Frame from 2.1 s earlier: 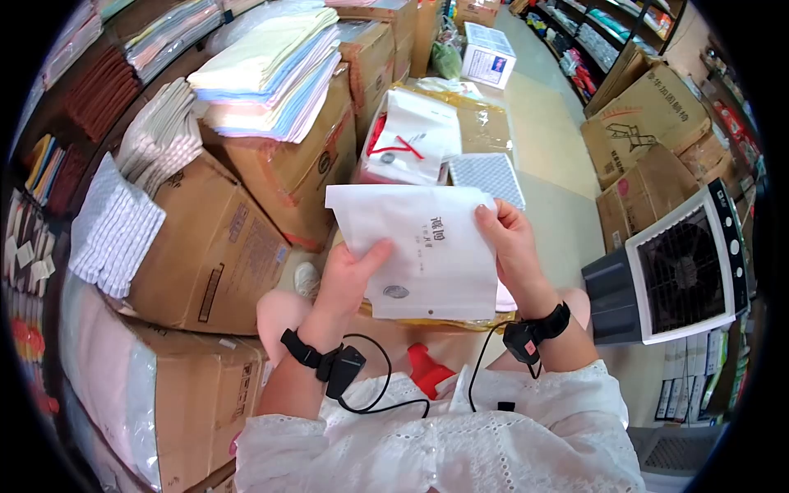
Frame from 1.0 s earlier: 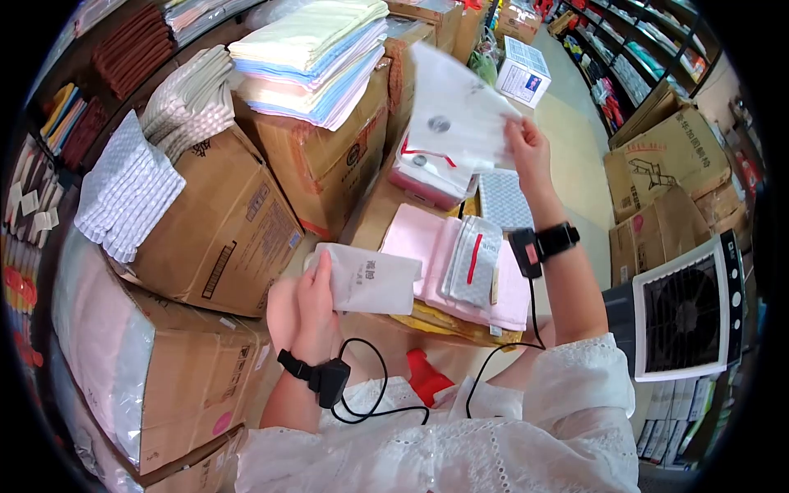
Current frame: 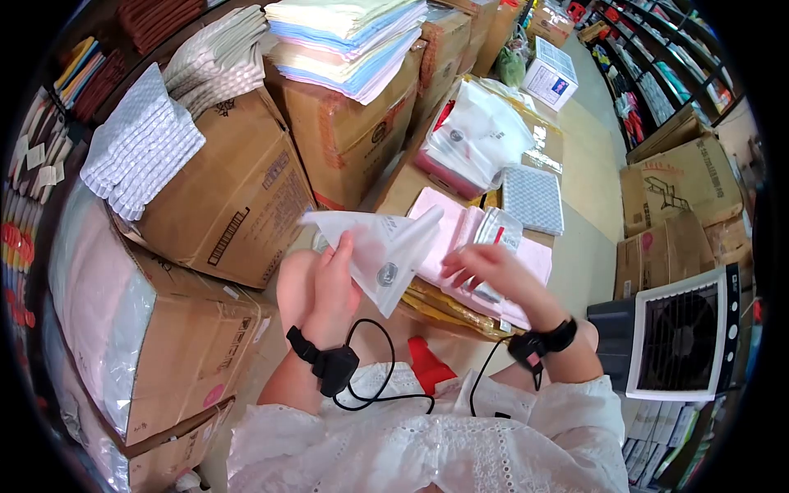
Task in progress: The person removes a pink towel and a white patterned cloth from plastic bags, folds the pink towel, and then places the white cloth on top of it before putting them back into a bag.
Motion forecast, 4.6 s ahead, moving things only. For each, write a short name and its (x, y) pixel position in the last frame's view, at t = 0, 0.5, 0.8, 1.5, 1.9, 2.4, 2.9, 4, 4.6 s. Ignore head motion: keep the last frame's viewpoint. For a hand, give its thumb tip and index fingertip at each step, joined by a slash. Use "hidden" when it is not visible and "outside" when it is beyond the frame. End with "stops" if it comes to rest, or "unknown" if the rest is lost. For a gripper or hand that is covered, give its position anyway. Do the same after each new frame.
frosted plastic bag with round logo: (376, 250) (397, 254) (418, 261) (417, 261) (429, 291) (397, 236) (444, 202) (465, 251) (491, 230)
left hand: (345, 231)/(360, 224) (329, 242)/(345, 227) (360, 247)/(367, 258) (431, 298)/(422, 302) (395, 275)/(398, 289) (441, 267)/(432, 268) (492, 299)/(489, 293) (422, 225)/(419, 248) (423, 230)/(426, 237)
right hand: (461, 249)/(448, 261) (457, 262)/(447, 273) (469, 262)/(466, 273) (439, 267)/(430, 290) (466, 256)/(466, 286) (484, 268)/(506, 257) (448, 297)/(437, 277) (448, 267)/(464, 216) (474, 243)/(492, 203)

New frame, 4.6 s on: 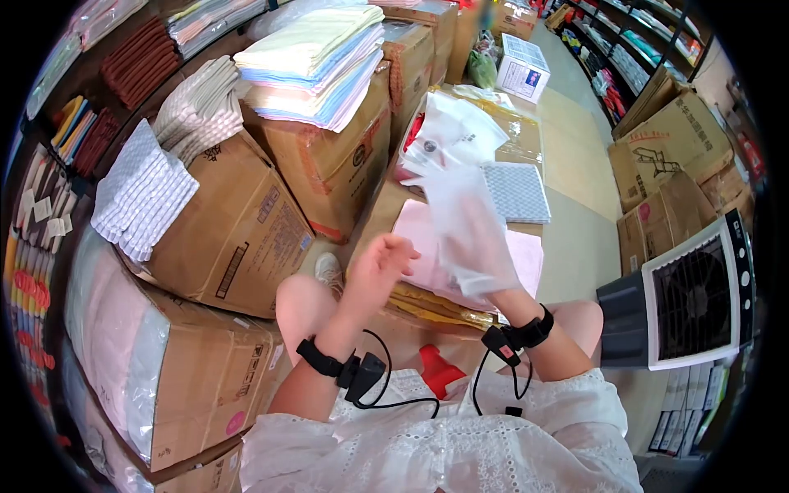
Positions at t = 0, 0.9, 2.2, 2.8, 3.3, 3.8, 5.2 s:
frosted plastic bag with round logo: (462, 224) (477, 247) (433, 213) (411, 201) (411, 206) (405, 208) (413, 216)
pink towel and patterned cloth bundle: (468, 235) (468, 235) (468, 235) (468, 235) (483, 249) (534, 241) (515, 243)
left hand: (395, 234)/(400, 241) (471, 334)/(463, 330) (436, 265)/(424, 205) (397, 229)/(400, 219) (404, 237)/(405, 229) (427, 251)/(422, 231) (504, 250)/(498, 245)
right hand: (450, 239)/(458, 199) (444, 225)/(454, 189) (423, 229)/(419, 198) (495, 223)/(503, 215) (478, 248)/(495, 248) (533, 240)/(526, 231) (487, 282)/(514, 233)

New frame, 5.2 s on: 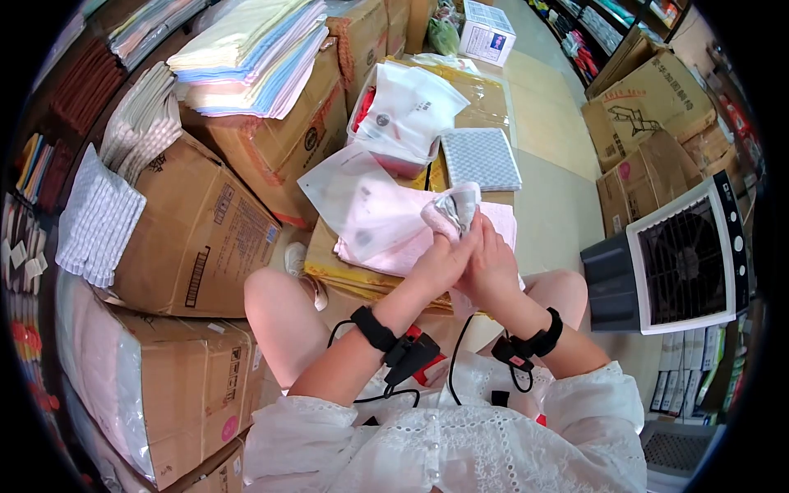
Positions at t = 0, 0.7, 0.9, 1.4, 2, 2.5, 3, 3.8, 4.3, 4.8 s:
frosted plastic bag with round logo: (360, 200) (359, 197) (380, 202) (374, 214) (374, 220) (415, 213) (411, 215) (412, 212) (426, 213) (459, 182)
pink towel and patterned cloth bundle: (457, 232) (493, 236) (494, 240) (458, 260) (460, 248) (524, 269) (485, 277) (491, 281) (489, 274) (485, 279)
left hand: (465, 227)/(461, 220) (383, 230)/(379, 229) (415, 223)/(410, 224) (415, 248)/(414, 243) (422, 256)/(419, 253) (459, 263)/(461, 260) (447, 252)/(444, 246) (452, 232)/(448, 232) (462, 260)/(459, 258) (442, 245)/(427, 234)
right hand: (451, 263)/(475, 207) (509, 232)/(497, 199) (513, 256)/(506, 204) (471, 271)/(461, 219) (496, 250)/(491, 198) (547, 285)/(543, 231) (494, 286)/(490, 238) (485, 282)/(473, 250) (487, 291)/(477, 254) (498, 267)/(500, 221)

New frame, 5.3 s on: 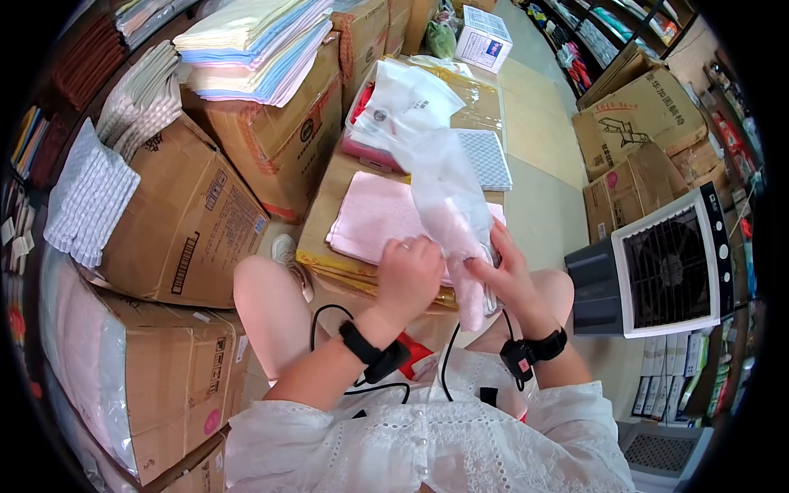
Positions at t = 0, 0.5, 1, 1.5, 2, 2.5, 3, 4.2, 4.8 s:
frosted plastic bag with round logo: (446, 191) (446, 169) (430, 159) (421, 162) (429, 177) (428, 192) (410, 173) (384, 207) (375, 199)
pink towel and patterned cloth bundle: (467, 261) (481, 260) (465, 255) (458, 258) (462, 248) (446, 245) (437, 229) (425, 232) (424, 221)
left hand: (439, 256)/(432, 255) (426, 232)/(420, 223) (433, 234)/(423, 232) (417, 224)/(413, 218) (434, 253)/(432, 250) (439, 258)/(436, 256) (427, 253)/(419, 234) (392, 235)/(405, 212) (416, 219)/(410, 197)
right hand: (471, 262)/(474, 219) (491, 244)/(473, 230) (480, 235)/(453, 231) (472, 241)/(447, 239) (474, 234)/(454, 222) (449, 244)/(450, 215) (446, 240)/(454, 205) (422, 248)/(421, 231) (432, 251)/(424, 230)

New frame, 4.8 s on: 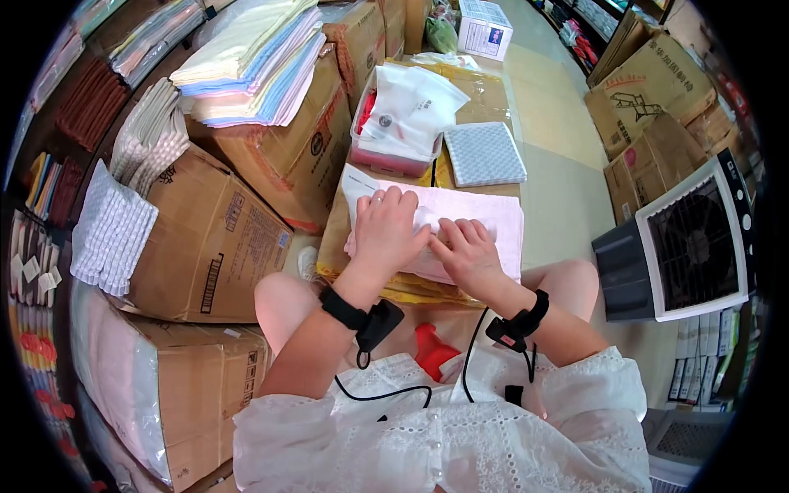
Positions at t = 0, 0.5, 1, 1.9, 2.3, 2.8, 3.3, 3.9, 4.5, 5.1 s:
frosted plastic bag with round logo: (382, 207) (383, 197) (433, 173) (449, 182) (433, 171) (403, 197) (404, 198) (407, 199) stops
pink towel and patterned cloth bundle: (434, 224) (426, 221) (445, 214) (459, 214) (447, 204) (433, 222) (431, 221) (434, 221) stops
left hand: (425, 223)/(417, 202) (457, 214)/(452, 211) (431, 232)/(420, 221) (447, 253)/(444, 254) (447, 248)/(436, 240) (433, 225)/(421, 244) (469, 254)/(457, 220) (464, 265)/(461, 226) (462, 265)/(458, 235) (433, 225)/(433, 212)
right hand: (446, 254)/(435, 233) (445, 248)/(442, 231) (457, 225)/(459, 206) (470, 216)/(465, 204) (455, 216)/(468, 189) (459, 218)/(452, 206) (448, 236)/(462, 212) (454, 205)/(452, 197) (470, 228)/(473, 222) (449, 239)/(473, 225)

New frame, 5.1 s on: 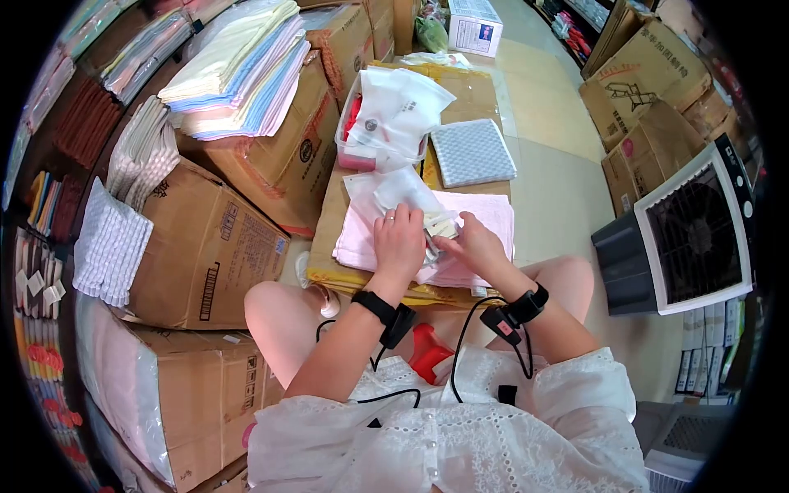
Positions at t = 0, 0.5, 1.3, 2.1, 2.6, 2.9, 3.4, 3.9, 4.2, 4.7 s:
frosted plastic bag with round logo: (394, 200) (394, 206) (397, 205) (393, 204) (416, 213) (413, 216) (402, 184) (389, 213) (402, 202) (390, 199)
pink towel and patterned cloth bundle: (423, 219) (417, 221) (420, 218) (419, 223) (418, 236) (413, 238) (405, 213) (419, 223) (427, 220) (422, 212)
left hand: (418, 228)/(417, 215) (432, 259)/(431, 247) (439, 265)/(442, 247) (411, 231)/(404, 224) (382, 240)/(377, 244) (388, 238)/(408, 241) (406, 234)/(384, 222) (411, 218)/(395, 219) (438, 236)/(421, 229) (446, 226)/(437, 223)
right hand: (435, 241)/(460, 225) (455, 236)/(449, 227) (454, 233)/(447, 225) (452, 219)/(455, 213) (445, 214)/(450, 212) (442, 227)/(447, 225) (439, 246)/(442, 215) (438, 223)/(439, 207) (458, 223)/(449, 215) (455, 221)/(453, 212)

